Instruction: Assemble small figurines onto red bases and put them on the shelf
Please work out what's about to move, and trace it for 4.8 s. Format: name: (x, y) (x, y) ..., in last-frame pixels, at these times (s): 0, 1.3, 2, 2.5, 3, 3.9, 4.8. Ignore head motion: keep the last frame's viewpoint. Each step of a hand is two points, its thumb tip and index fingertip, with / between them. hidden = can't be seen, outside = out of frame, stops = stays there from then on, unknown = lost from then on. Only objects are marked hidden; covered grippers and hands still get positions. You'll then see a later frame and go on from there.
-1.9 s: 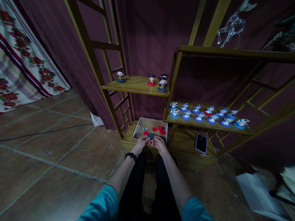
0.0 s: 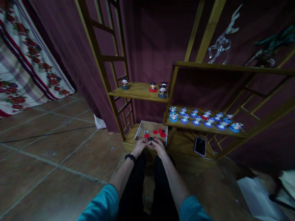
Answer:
black-haired figurine on dark round base: (150, 141) (155, 147) (152, 147) (151, 144) (136, 138) (138, 139) (148, 135)
left hand: (152, 143)/(151, 142) (154, 147)/(154, 146) (151, 147)/(151, 145) (151, 147)/(151, 144) (137, 143)/(136, 139) (138, 143)/(137, 139) (148, 140)/(148, 135)
right hand: (153, 142)/(153, 140) (158, 148)/(157, 146) (155, 147)/(155, 145) (154, 146)/(154, 144) (149, 144)/(149, 141) unknown

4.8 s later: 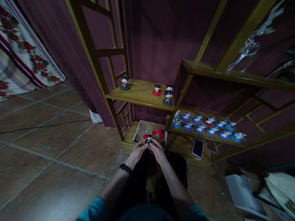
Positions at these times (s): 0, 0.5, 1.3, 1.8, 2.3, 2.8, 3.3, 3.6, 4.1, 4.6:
black-haired figurine on dark round base: (149, 140) (150, 141) (150, 139) (151, 141) (152, 140) (152, 144) (152, 149) (151, 149) (152, 146) (151, 141)
left hand: (149, 145)/(148, 140) (150, 145)/(149, 139) (149, 143)/(150, 140) (148, 141)/(150, 144) (150, 144)/(150, 142) (152, 148)/(150, 142) (150, 147)/(150, 147) (149, 148)/(148, 149) (150, 147)/(150, 146) (151, 146)/(151, 144)
right hand: (151, 144)/(150, 139) (152, 144)/(152, 140) (153, 144)/(153, 139) (153, 144)/(153, 143) (155, 144)/(154, 141) (155, 146)/(154, 144) (154, 149)/(153, 145) (154, 149)/(152, 146) (155, 147)/(154, 145) (157, 145)/(156, 142)

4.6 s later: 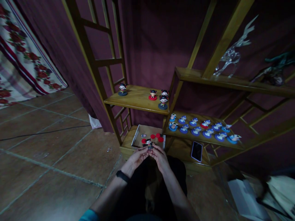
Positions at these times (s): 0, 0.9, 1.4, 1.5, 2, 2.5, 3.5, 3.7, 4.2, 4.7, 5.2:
black-haired figurine on dark round base: (149, 145) (143, 143) (143, 141) (143, 141) (144, 141) (144, 140) (144, 140) (143, 141) (147, 144) (147, 143) (146, 141)
left hand: (148, 150)/(148, 148) (147, 148)/(147, 143) (147, 148)/(145, 140) (148, 148)/(145, 139) (148, 148)/(147, 141) (146, 146)/(145, 140) (147, 145)/(146, 140) (148, 146)/(144, 141) (152, 150)/(146, 143) (151, 149)/(150, 143) (149, 147)/(149, 141)
right hand: (154, 149)/(153, 146) (148, 146)/(149, 144) (147, 145)/(147, 142) (148, 145)/(148, 142) (151, 144)/(149, 142) (150, 144)/(150, 141) (152, 144)/(150, 142) (154, 143)/(152, 143) (153, 146)/(152, 144) (153, 145)/(152, 144) (152, 145)/(151, 142)

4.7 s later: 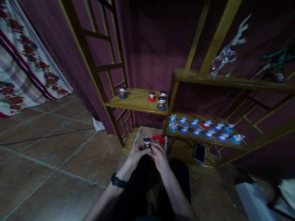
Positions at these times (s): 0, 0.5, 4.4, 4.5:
black-haired figurine on dark round base: (147, 144) (146, 142) (115, 98) (115, 97)
left hand: (151, 149)/(150, 144) (148, 148)/(149, 142) (119, 106)/(106, 89) (118, 107)/(105, 91)

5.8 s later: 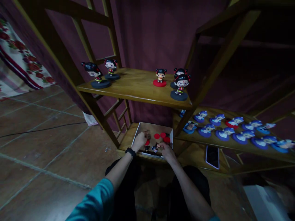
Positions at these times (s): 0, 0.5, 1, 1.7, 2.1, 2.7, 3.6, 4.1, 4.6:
red round base: (167, 140) (167, 140) (165, 141) (162, 142) (160, 140) (156, 137) (147, 135) (147, 136) hidden
small black-haired figurine: (158, 145) (158, 145) (158, 145) (158, 145) (158, 145) (157, 145) (157, 145) (159, 139) (156, 137)
left hand: (148, 138)/(149, 136) (145, 145)/(149, 140) (146, 145)/(149, 140) (144, 139)/(146, 140) (145, 141)/(147, 139) (155, 136)/(156, 138) (147, 132)/(148, 133) (146, 135)/(147, 134) unknown
right hand: (163, 150)/(158, 147) (161, 146)/(161, 140) unknown

